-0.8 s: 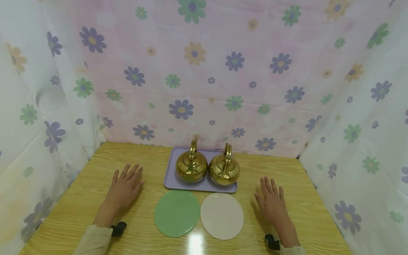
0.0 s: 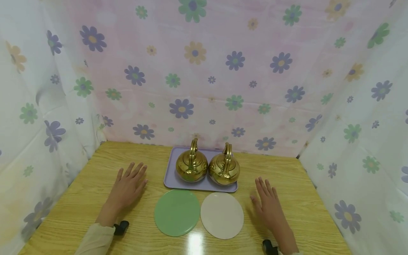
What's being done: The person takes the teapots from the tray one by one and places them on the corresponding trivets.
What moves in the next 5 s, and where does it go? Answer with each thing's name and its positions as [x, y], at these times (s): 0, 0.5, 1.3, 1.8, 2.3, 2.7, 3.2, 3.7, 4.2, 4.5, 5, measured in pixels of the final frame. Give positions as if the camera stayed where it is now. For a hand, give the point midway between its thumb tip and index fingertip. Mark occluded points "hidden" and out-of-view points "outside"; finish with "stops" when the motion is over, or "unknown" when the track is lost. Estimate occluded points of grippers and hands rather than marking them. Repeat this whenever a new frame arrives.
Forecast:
left hand: [143, 174] [146, 173] [153, 176] [159, 180] [161, 179] [164, 179] stops
right hand: [249, 187] [243, 188] [234, 192] [227, 192] [222, 190] [220, 188] [216, 186] [207, 184] [207, 176] [209, 170] [209, 167]

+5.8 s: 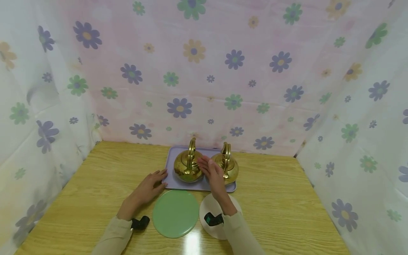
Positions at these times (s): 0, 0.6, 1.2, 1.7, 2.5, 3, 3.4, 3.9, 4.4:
right hand: [201, 157] [196, 154] [193, 151] [188, 151] [182, 151] [182, 152] [183, 153] [182, 153] [181, 157]

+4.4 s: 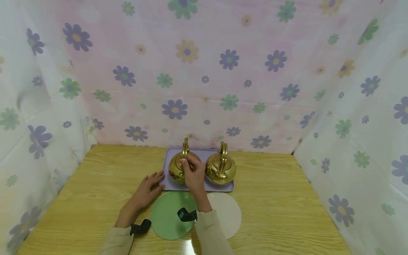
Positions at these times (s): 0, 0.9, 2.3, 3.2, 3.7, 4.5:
gold metal teapot: [183, 168] [183, 170] [182, 172] [180, 175] [181, 177] [181, 179]
right hand: [177, 160] [176, 161] [174, 162] [172, 165] [172, 169] [173, 172]

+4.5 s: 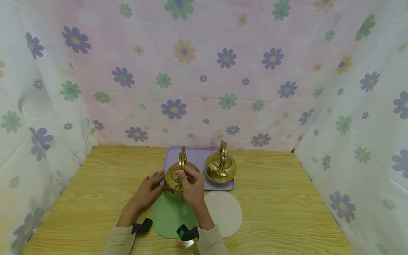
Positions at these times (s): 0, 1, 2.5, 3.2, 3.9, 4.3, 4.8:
gold metal teapot: [181, 178] [180, 183] [180, 191] [182, 195] [180, 200] [180, 203] [179, 205]
right hand: [173, 171] [172, 175] [174, 182] [177, 187] [174, 193] [174, 196] [173, 199]

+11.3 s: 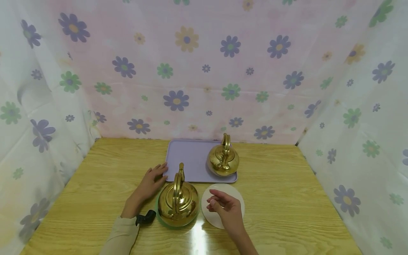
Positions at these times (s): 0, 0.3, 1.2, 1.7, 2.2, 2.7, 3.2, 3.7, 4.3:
right hand: [205, 196] [210, 195] [219, 178] [223, 169] [227, 163] [229, 156] [229, 152] [226, 148] [221, 146]

